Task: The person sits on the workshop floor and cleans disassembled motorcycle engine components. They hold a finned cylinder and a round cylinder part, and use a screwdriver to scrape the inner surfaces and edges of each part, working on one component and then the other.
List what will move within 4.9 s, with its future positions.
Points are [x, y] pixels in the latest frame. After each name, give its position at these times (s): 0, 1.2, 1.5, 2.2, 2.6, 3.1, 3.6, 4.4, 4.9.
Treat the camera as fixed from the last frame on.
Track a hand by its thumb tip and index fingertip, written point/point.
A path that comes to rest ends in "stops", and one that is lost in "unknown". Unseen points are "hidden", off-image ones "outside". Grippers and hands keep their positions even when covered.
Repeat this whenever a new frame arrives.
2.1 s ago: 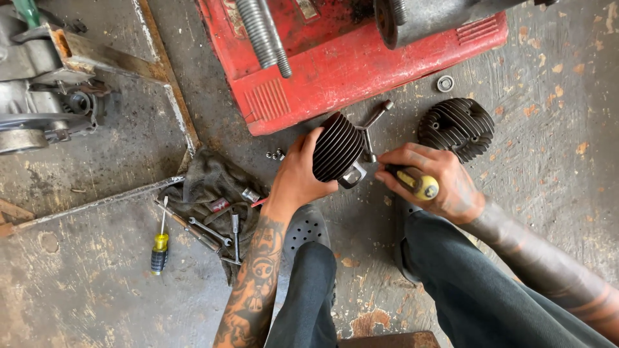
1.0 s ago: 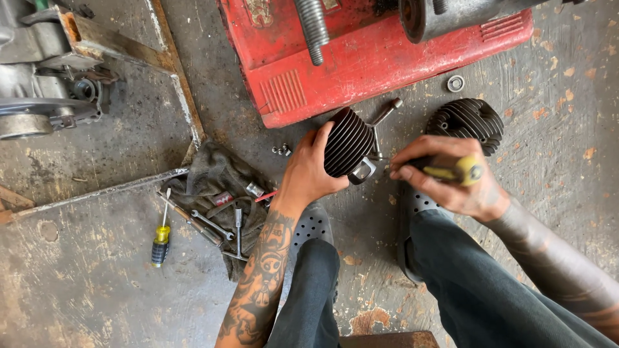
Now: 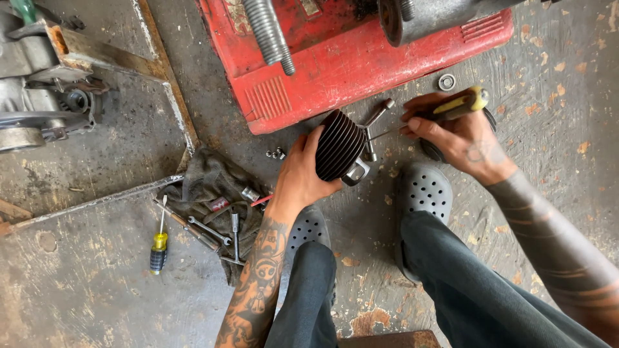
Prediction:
long screwdriver with black and yellow handle: [432, 114] [386, 181] [379, 193] [383, 203] [400, 179] [407, 177] [389, 214] [376, 209] [422, 146]
right hand: [411, 128]/[404, 116] [377, 186]/[370, 167] [372, 194]/[362, 178] [374, 199]/[361, 180] [379, 186]/[377, 165] [384, 181]/[384, 165] [376, 210]/[364, 190] [371, 208]/[356, 189] [398, 157]/[394, 142]

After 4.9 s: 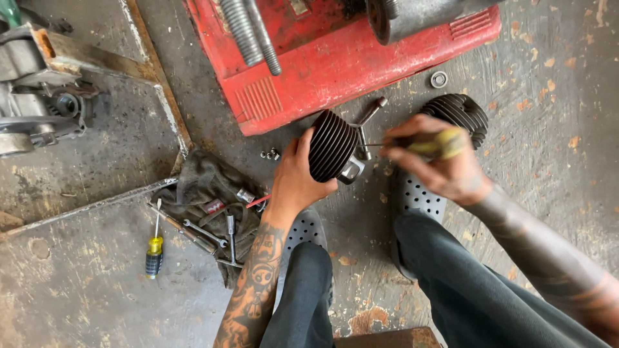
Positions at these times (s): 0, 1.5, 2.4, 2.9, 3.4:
long screwdriver with black and yellow handle: [414, 145] [400, 146] [397, 154] [388, 168] [497, 116]
right hand: [391, 157]/[387, 142] [389, 156]/[383, 137] [385, 165]/[377, 151] [375, 176]/[367, 159] [474, 129]/[466, 104]

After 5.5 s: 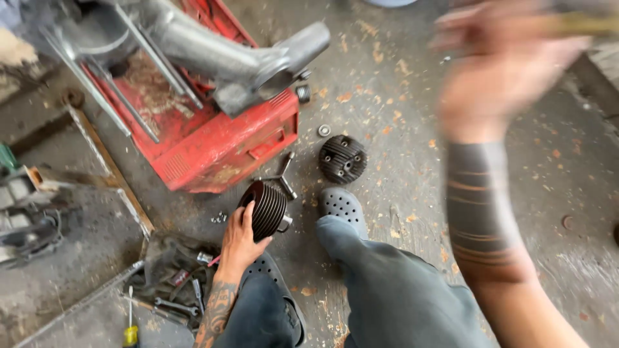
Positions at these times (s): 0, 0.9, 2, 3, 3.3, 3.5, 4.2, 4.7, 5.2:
black finned engine cylinder: [265, 210] [303, 245] [261, 162] [253, 149] [250, 146] [258, 146] [265, 147] stops
long screwdriver with black and yellow handle: [551, 24] [302, 219] [286, 87] [334, 122] [332, 128] [329, 133] [323, 136] [323, 132] [311, 135]
left hand: [268, 239]/[250, 203] [236, 237]/[226, 205] [264, 176]/[240, 154] [254, 146]/[249, 157] [236, 144]/[239, 157] [255, 135]/[253, 151] [263, 133]/[260, 150] [262, 132]/[259, 148] [268, 127]/[263, 146]
right hand: [521, 3]/outside [300, 225]/[297, 210] [281, 117]/[278, 111] [332, 123]/[330, 116] [329, 129]/[325, 125] [322, 138]/[320, 128] [315, 141]/[314, 137] [313, 138]/[313, 138] [304, 141]/[297, 135]

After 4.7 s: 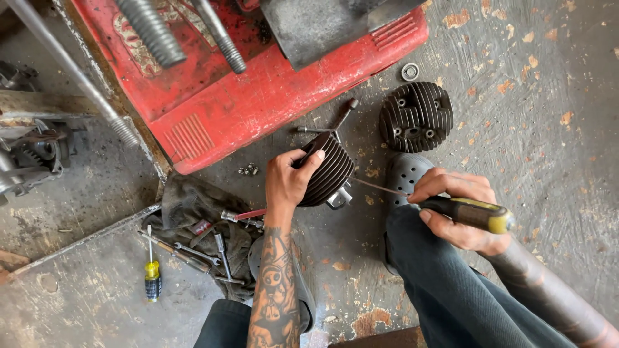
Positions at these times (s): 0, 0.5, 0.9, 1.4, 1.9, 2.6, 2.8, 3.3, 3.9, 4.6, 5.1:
long screwdriver with black and yellow handle: [435, 204] [413, 202] [420, 167] [436, 184] [412, 199] [398, 186] [410, 194] [401, 192] [418, 179] [436, 138] [458, 135]
left hand: [325, 155]/[315, 168] [334, 150]/[321, 167] [337, 149]/[322, 167] [335, 150]/[322, 166] [341, 149]/[325, 164] [345, 147]/[327, 163] [346, 147]/[328, 163] [345, 149]/[327, 163] [344, 147]/[327, 161] [343, 146]/[327, 161] [340, 149]/[325, 164]
right hand: [418, 211]/[415, 206] [399, 208]/[390, 197] [404, 180]/[396, 169] [421, 200]/[412, 195] [398, 208]/[388, 207] [387, 194]/[395, 174] [397, 202]/[406, 185] [388, 199]/[396, 184] [403, 184]/[420, 170] [443, 128]/[447, 126] [479, 123]/[482, 119]

